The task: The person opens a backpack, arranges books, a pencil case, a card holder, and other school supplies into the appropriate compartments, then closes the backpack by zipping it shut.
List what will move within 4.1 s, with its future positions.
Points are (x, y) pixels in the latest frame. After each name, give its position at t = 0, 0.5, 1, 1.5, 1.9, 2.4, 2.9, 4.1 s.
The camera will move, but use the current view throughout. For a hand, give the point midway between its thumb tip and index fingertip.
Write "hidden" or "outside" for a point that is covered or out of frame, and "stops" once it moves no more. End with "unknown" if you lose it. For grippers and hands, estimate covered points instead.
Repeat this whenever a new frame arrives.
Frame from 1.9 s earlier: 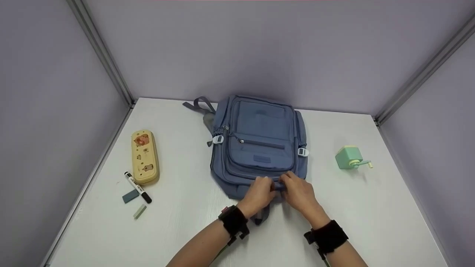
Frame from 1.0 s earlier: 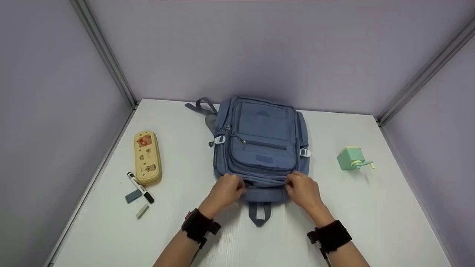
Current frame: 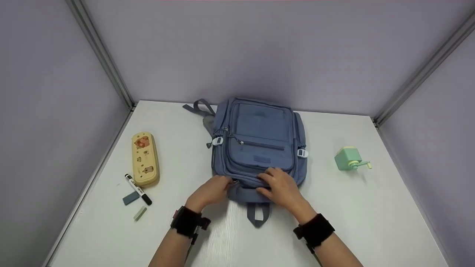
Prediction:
left hand: (228, 188) (230, 186) (218, 182) (210, 173) (207, 167) (207, 156) (207, 150) (222, 136)
right hand: (257, 183) (246, 181) (252, 184) (253, 186) (252, 189) stops

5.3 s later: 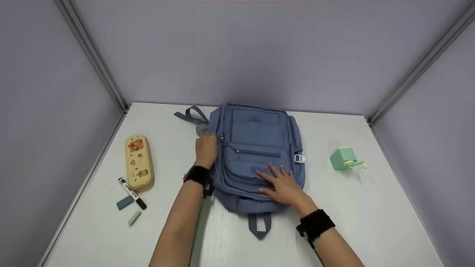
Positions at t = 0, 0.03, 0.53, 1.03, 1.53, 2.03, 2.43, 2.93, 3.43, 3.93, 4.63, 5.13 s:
left hand: (214, 139) (214, 139) (217, 145) (214, 156) (215, 164) (214, 177) (223, 187) (235, 188) (238, 179) (236, 178) stops
right hand: (257, 181) (258, 180) (255, 173) stops

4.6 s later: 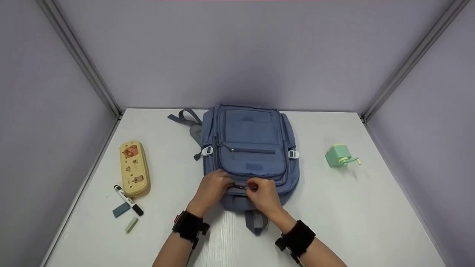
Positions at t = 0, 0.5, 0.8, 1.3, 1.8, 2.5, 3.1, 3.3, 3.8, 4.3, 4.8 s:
left hand: (232, 183) (232, 183) (231, 183) (240, 184) (253, 187) (250, 191) (251, 193) (253, 193) (250, 193) (249, 195) (246, 200)
right hand: (245, 186) (265, 186) (278, 185) (279, 188) (280, 189) (294, 183) (291, 165) (290, 163) (293, 162) (293, 166) (293, 153)

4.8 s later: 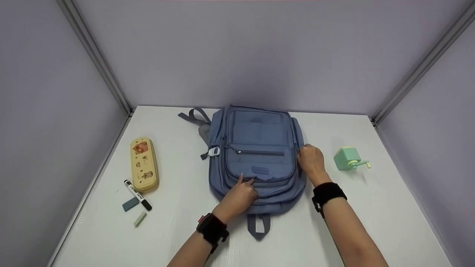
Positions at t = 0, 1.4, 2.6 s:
left hand: (253, 199) (259, 169) (225, 133)
right hand: (301, 154) (280, 161) (278, 133)

